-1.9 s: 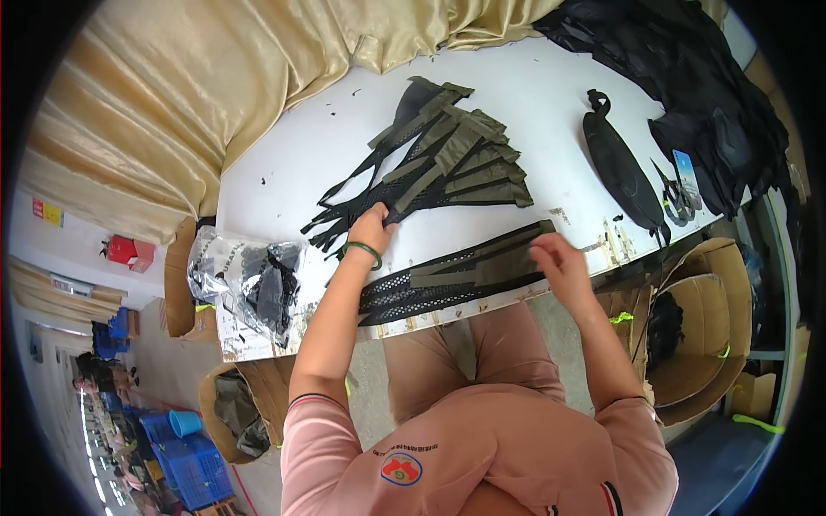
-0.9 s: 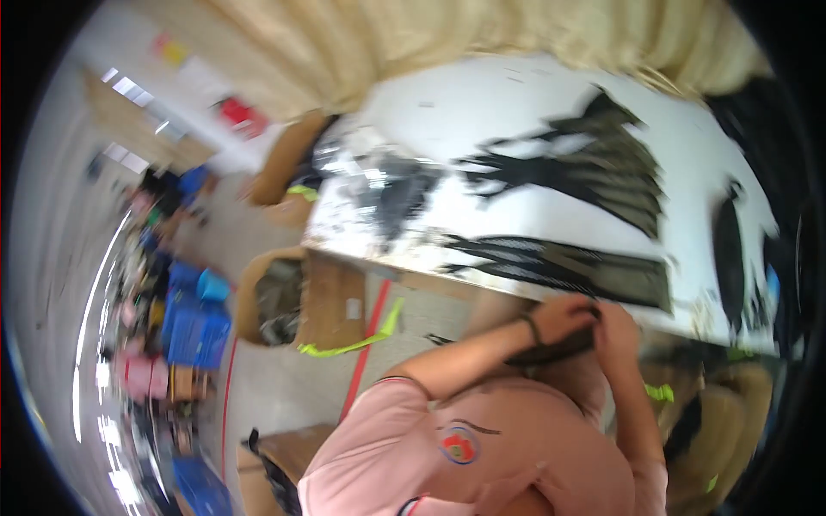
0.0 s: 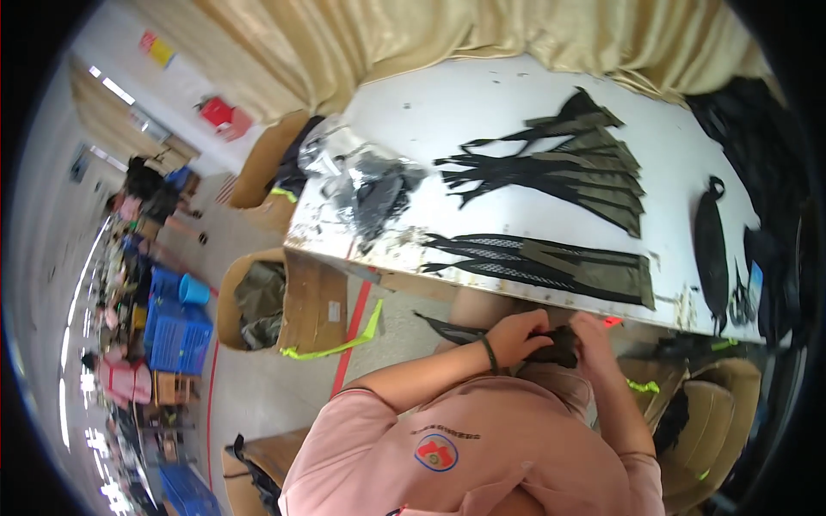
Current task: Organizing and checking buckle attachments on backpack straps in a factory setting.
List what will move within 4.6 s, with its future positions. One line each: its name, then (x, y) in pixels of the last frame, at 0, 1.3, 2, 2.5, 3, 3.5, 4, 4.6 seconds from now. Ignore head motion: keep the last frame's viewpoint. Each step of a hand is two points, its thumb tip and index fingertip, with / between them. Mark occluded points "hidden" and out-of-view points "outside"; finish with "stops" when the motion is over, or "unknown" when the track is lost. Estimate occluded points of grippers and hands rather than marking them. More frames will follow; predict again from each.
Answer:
olive and black mesh strap: (536, 346) (584, 282) (564, 267) (555, 258) stops
fanned pile of olive mesh straps: (568, 174) (568, 174) (568, 174) (568, 174) (568, 174) (568, 174) (568, 174) (587, 203)
left hand: (553, 342)/(543, 336) (589, 290)/(583, 270) (527, 261)/(529, 242) (550, 193)/(529, 157) (550, 197)/(532, 160) (550, 198)/(533, 161) (550, 199)/(535, 161) (558, 187)/(547, 165)
right hand: (574, 323)/(573, 332) (682, 259)/(678, 252) (653, 271)/(656, 268) (573, 274)/(586, 251) stops

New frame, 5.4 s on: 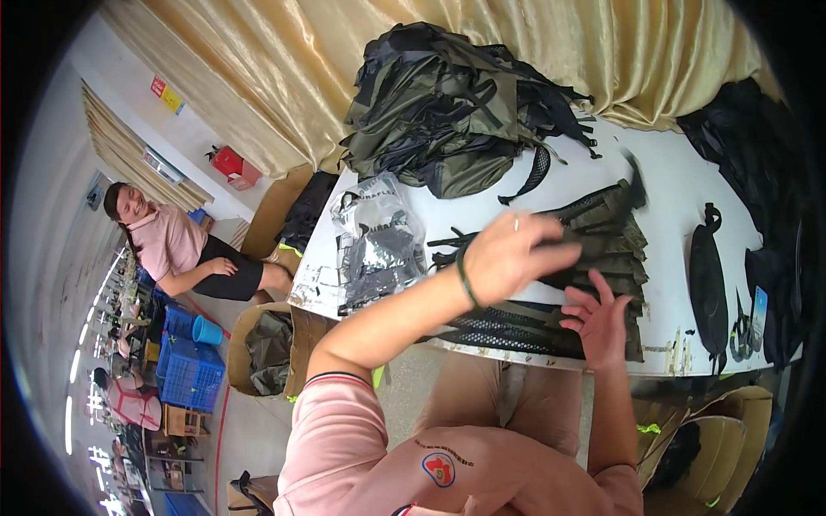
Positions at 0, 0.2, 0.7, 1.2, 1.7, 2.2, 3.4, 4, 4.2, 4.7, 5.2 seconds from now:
stack of olive mesh straps: (529, 330) (529, 330) (529, 330) (529, 330) (529, 330) (529, 330) (529, 330) (529, 330) (532, 327) (539, 384) (530, 424)
fanned pile of olive mesh straps: (574, 252) (574, 252) (574, 252) (574, 252) (574, 252) (574, 252) (574, 252) (574, 252) (574, 252) (554, 258) (572, 250)
olive and black mesh strap: (587, 226) (537, 341) (514, 425) (509, 401) (524, 413) (514, 405) (524, 414) (515, 420) (515, 420) hidden hidden
left hand: (545, 260)/(569, 250) (483, 373)/(508, 365) (527, 412)/(545, 383) (533, 380)/(535, 371) (546, 394)/(534, 391) (541, 380)/(545, 374) (489, 424)/(488, 415) (503, 353)/(507, 327) (508, 350)/(513, 311) (495, 390)/(512, 382) (487, 430)/(496, 417)
right hand: (623, 296)/(592, 277) (634, 314)/(599, 287) (547, 398)/(531, 402) (547, 376)/(549, 361) (566, 365)/(573, 369) (559, 387)/(552, 379) (595, 404)/(600, 405) (620, 326)/(630, 332) (628, 326)/(638, 328) (629, 273)/(641, 257) (643, 277)/(641, 270)

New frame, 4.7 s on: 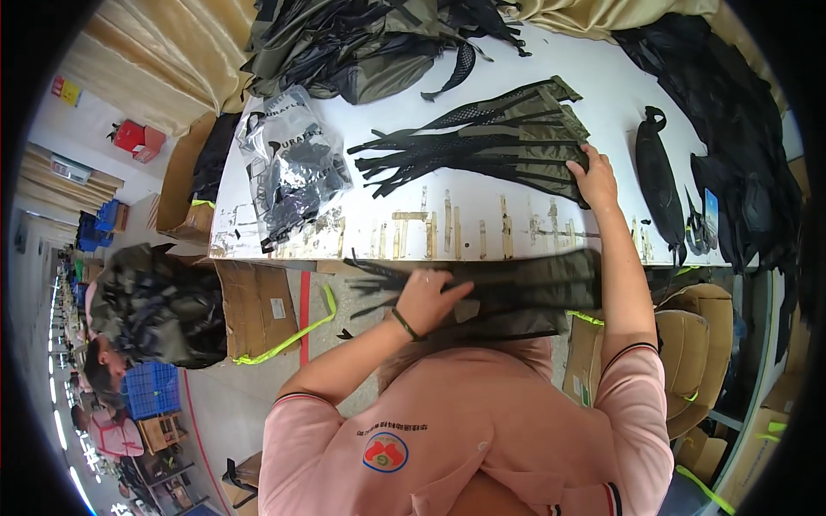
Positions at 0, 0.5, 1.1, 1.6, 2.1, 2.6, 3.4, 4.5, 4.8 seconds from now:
stack of olive mesh straps: (497, 286) (495, 332) (486, 328) stops
fanned pile of olive mesh straps: (490, 152) (507, 145) (499, 172) (503, 193) (493, 176) stops
olive and black mesh strap: hidden hidden hidden hidden (484, 251) (483, 269) (488, 276) (480, 319) (488, 314)
left hand: (450, 300)/(468, 288) (451, 346)/(457, 330) (447, 212)/(439, 172) (443, 216)/(445, 190) (508, 220)/(506, 191) (529, 262)/(522, 253) (509, 251)/(523, 248) (425, 333)/(421, 322) (484, 287)/(478, 276)
right hand: (574, 166)/(585, 150) (588, 171)/(585, 165) (550, 235)/(555, 207) (574, 195)/(583, 190) (563, 222)/(563, 219) (551, 250)/(549, 244) (541, 271)/(531, 270) (579, 270)/(592, 270) (571, 210)/(580, 212)

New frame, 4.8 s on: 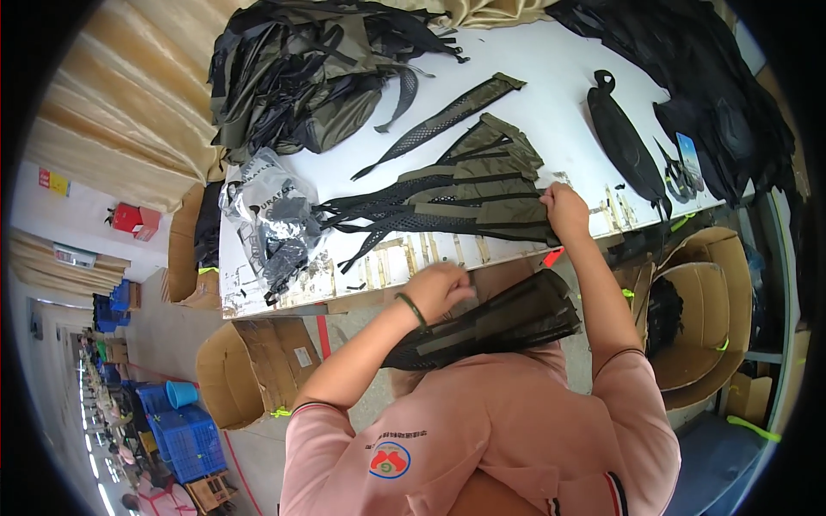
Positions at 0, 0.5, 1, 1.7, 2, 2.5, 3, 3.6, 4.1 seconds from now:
olive and black mesh strap: (465, 224) (453, 250) (456, 274) (462, 275) (465, 272) (483, 324) hidden hidden hidden
olive and black mesh strap: hidden (462, 221) (462, 221) (462, 221) (462, 221) (462, 221) (469, 236) (474, 248) (468, 251)
left hand: (470, 295)/(462, 286) (531, 253)/(517, 246) (511, 270)/(500, 266) (484, 256)/(489, 245) (490, 255)/(490, 260) (437, 351)/(424, 343) (518, 259)/(515, 235) (535, 263)/(521, 254) (527, 256)/(522, 246)
right hand: (542, 199)/(551, 198) (542, 238)/(543, 232) (521, 249)/(518, 255) (508, 263)/(505, 256) (515, 250)/(516, 239) (567, 274)/(579, 268) (551, 237)/(554, 235) (550, 226)/(554, 230) (543, 238)/(545, 242)

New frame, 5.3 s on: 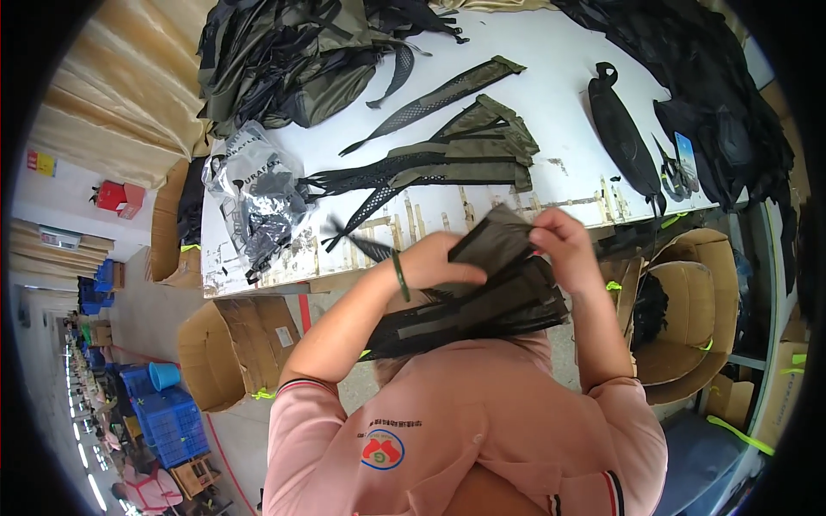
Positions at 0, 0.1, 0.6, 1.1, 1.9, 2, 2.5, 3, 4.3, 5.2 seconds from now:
olive and black mesh strap: (471, 255) (474, 264) (461, 312) hidden hidden hidden hidden hidden hidden hidden
olive and black mesh strap: (445, 173) (445, 173) (443, 176) (452, 174) (429, 247) (427, 251) (441, 256) (447, 249) (456, 303) hidden
olive and black mesh strap: hidden hidden hidden hidden hidden hidden (444, 172) (444, 172) (444, 172) (446, 227)
left hand: (480, 270)/(479, 264) (451, 302)/(452, 286) (456, 332)/(449, 321) (453, 318)/(444, 304) (498, 221)/(489, 208) (497, 225)/(488, 211) (488, 244)/(478, 235) (468, 224)/(474, 220) (387, 339)/(373, 327) (496, 227)/(487, 217)
right hand: (532, 237)/(536, 237) (562, 237)/(567, 236) (521, 154)/(528, 143) (532, 130)/(536, 127) (503, 205)/(502, 193) (501, 208)/(496, 196) (518, 204)/(517, 207) (494, 252)/(479, 247) (532, 203)/(545, 194) (515, 214)/(518, 213)

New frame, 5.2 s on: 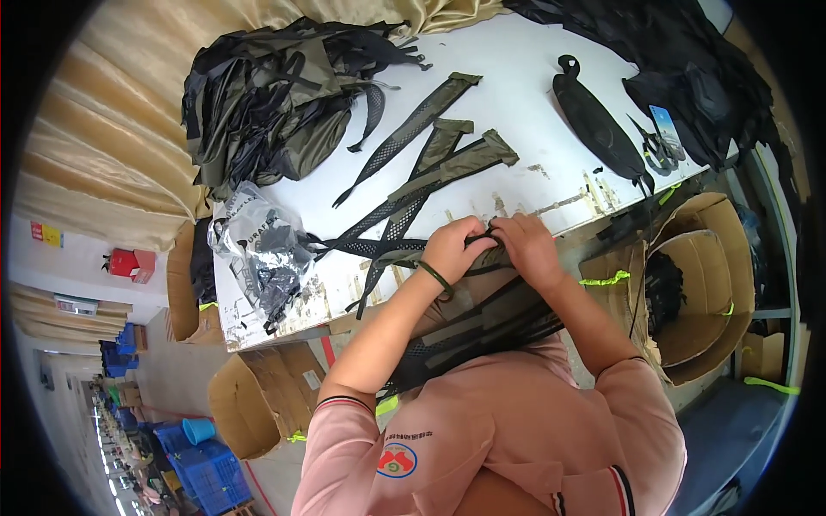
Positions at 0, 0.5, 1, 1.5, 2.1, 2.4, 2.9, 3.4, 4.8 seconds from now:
olive and black mesh strap: (445, 254) (448, 267) (449, 270) (451, 267) (481, 320) (470, 322) hidden hidden hidden
olive and black mesh strap: (436, 174) (436, 174) (436, 174) (436, 174) (436, 174) (436, 174) (436, 174) (416, 209) (369, 313)
olive and black mesh strap: (423, 168) (423, 168) (423, 168) (423, 168) (423, 168) (423, 168) (423, 168) (412, 192) (409, 224)
left hand: (492, 245)/(482, 238) (487, 264)/(476, 263) (469, 250)/(483, 243) (485, 243)/(474, 256) (409, 351)/(398, 344) (422, 270)/(415, 247) (427, 238)/(418, 225) (423, 220)/(427, 211) (513, 242)/(501, 236)
right hand: (507, 230)/(510, 228) (500, 237)/(499, 245) (502, 263)/(492, 260) (504, 244)/(505, 235) (580, 280)/(586, 273) (512, 172)/(520, 163) (499, 183)/(500, 179) (489, 170)/(493, 159) (518, 212)/(520, 223)

